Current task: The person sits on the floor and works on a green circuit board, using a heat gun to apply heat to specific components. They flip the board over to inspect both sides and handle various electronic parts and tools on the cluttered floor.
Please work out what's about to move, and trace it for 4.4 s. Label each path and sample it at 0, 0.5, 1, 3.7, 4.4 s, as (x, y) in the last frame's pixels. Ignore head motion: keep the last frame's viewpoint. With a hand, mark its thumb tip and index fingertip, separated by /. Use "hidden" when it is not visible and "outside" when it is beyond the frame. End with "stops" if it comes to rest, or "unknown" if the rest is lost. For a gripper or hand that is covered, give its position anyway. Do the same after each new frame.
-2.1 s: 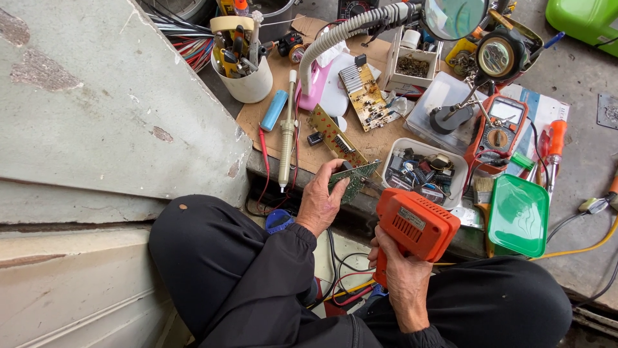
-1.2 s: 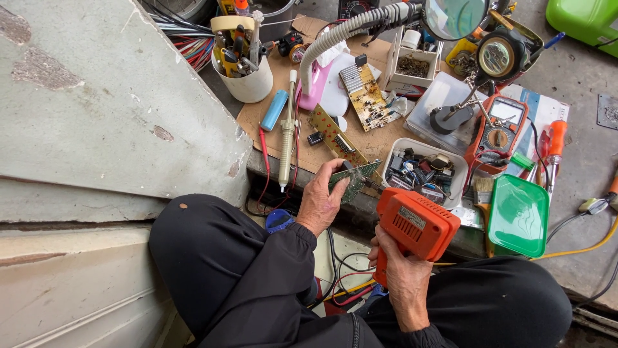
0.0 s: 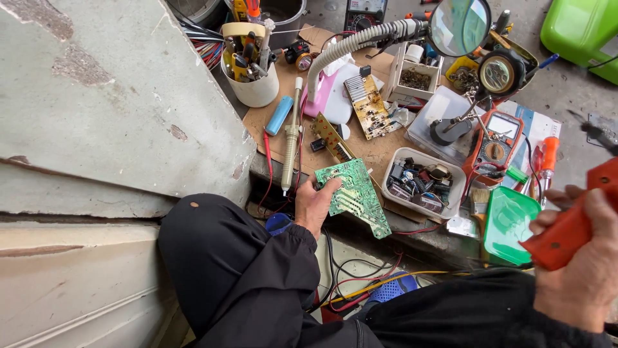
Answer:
orange soldering gun: (585, 215) (568, 211) (567, 207) (547, 203) (568, 212)
green circuit board with brown component side: (353, 194) (350, 196) (351, 198) (326, 195) (342, 197)
left hand: (337, 182)/(333, 181) (340, 186)/(332, 184) (335, 183)/(333, 184) (316, 191)/(317, 188) (329, 182)/(329, 183)
right hand: (594, 199)/(578, 188) (574, 195)/(559, 193) (568, 192)/(554, 190) (540, 213)/(532, 221) (345, 235)/(373, 204)

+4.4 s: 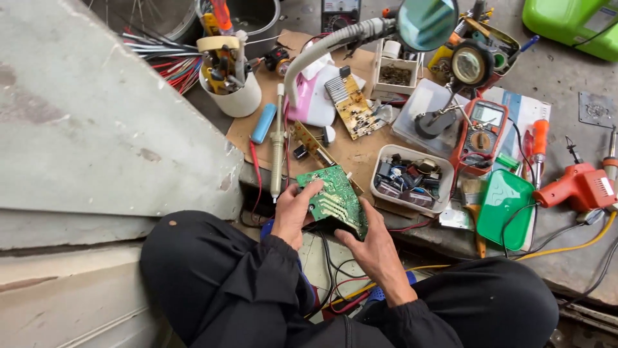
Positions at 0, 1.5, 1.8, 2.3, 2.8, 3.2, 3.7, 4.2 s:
green circuit board with brown component side: (332, 198) (333, 202) (332, 204) (331, 201) (336, 214) (333, 211) (332, 215) (337, 222)
left hand: (317, 186)/(318, 187) (293, 193)/(312, 191) (292, 191)/(312, 190) (319, 192)/(320, 192) (325, 198)/(332, 198) (328, 199)/(333, 199) (321, 199)/(326, 202) (347, 209)/(341, 201)
right hand: (340, 235)/(364, 202) (342, 233)/(363, 204) (336, 234)/(361, 206) (317, 255)/(350, 216) (367, 222)/(372, 208) (362, 223)/(368, 208) (367, 224)/(367, 211) (373, 212)/(376, 209)

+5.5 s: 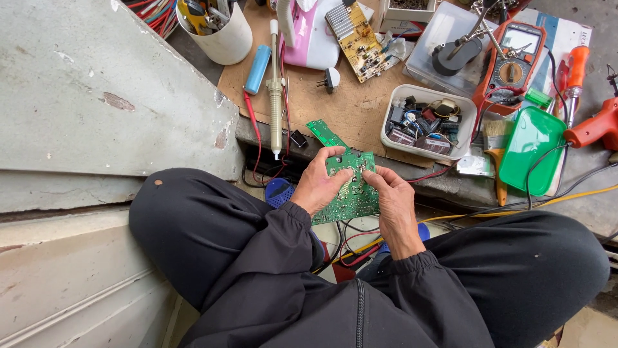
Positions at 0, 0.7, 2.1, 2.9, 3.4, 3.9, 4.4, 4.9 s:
green circuit board with brown component side: (349, 187) (352, 184) (355, 185) (351, 174) (349, 162) (340, 154) (336, 158) (335, 153)
left hand: (353, 174)/(344, 151) (355, 174)/(348, 147) (362, 171)/(351, 150) (354, 159)/(346, 145) (335, 145)/(335, 127) (317, 145)/(314, 124) (293, 145)/(306, 136) (283, 137)/(301, 135)
right hand: (365, 175)/(369, 171) (367, 173)/(371, 168) (374, 176)/(377, 171) (394, 165)/(400, 159) (395, 178)/(409, 159) (350, 185)/(364, 155) (363, 179)/(364, 154) (343, 185)/(366, 150)

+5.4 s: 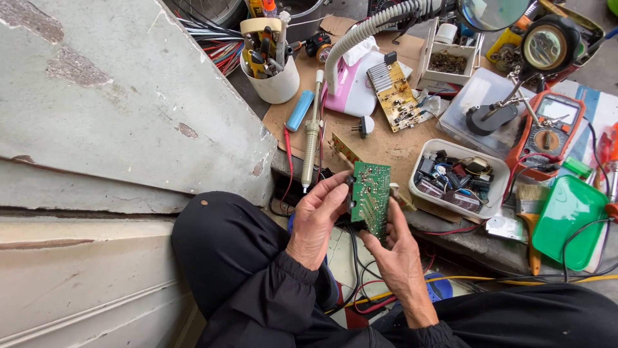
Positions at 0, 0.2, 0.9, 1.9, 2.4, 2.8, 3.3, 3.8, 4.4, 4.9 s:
green circuit board with brown component side: (371, 198) (372, 201) (369, 209) (371, 210) (376, 205) (395, 203) (399, 201) (432, 205) stops
long yellow display circuit board: (346, 154) (346, 154) (346, 154) (346, 154) (346, 154) (332, 168) (337, 169) (338, 156) (340, 155) (350, 169)
left hand: (343, 191)/(350, 175) (351, 196)/(359, 178) (358, 195)/(360, 176) (362, 205)/(365, 186) (358, 197)/(361, 172) (341, 200)/(339, 184) (335, 205)/(342, 203) (343, 196)/(343, 192) (339, 194)/(341, 188) (345, 199)/(350, 195)
right hand: (362, 239)/(388, 197) (365, 240)/(381, 200) (363, 248)/(359, 218) (364, 245)/(376, 208) (375, 241)/(362, 233) (389, 234)/(360, 224) (394, 229)/(363, 220) (418, 227)/(390, 218) (415, 230)/(391, 220) (407, 233)/(394, 220)

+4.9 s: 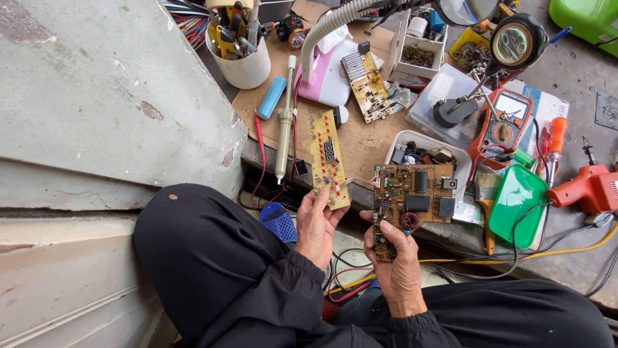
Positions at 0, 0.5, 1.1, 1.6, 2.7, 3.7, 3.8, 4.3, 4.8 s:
green circuit board with brown component side: (412, 198) (412, 199) (412, 198) (409, 197) (389, 181) (377, 168) (375, 168) (365, 170) (365, 178)
long yellow display circuit board: (329, 159) (318, 148) (319, 146) (323, 149) (316, 145) stops
left hand: (323, 190)/(327, 186) (323, 193)/(319, 181) (323, 193)/(318, 180) (324, 190)/(320, 180) (359, 178)/(358, 169) (356, 175)/(356, 176) (354, 176)/(355, 177) (349, 172)/(350, 174) (353, 176)/(354, 178)
right hand: (388, 224)/(374, 212) (389, 221)/(379, 208) (387, 220)/(379, 208) (388, 219)/(372, 209) (368, 207)/(365, 212) (365, 197)/(367, 194) (364, 197)/(367, 194) (360, 196)/(365, 194) (353, 189)/(361, 194)

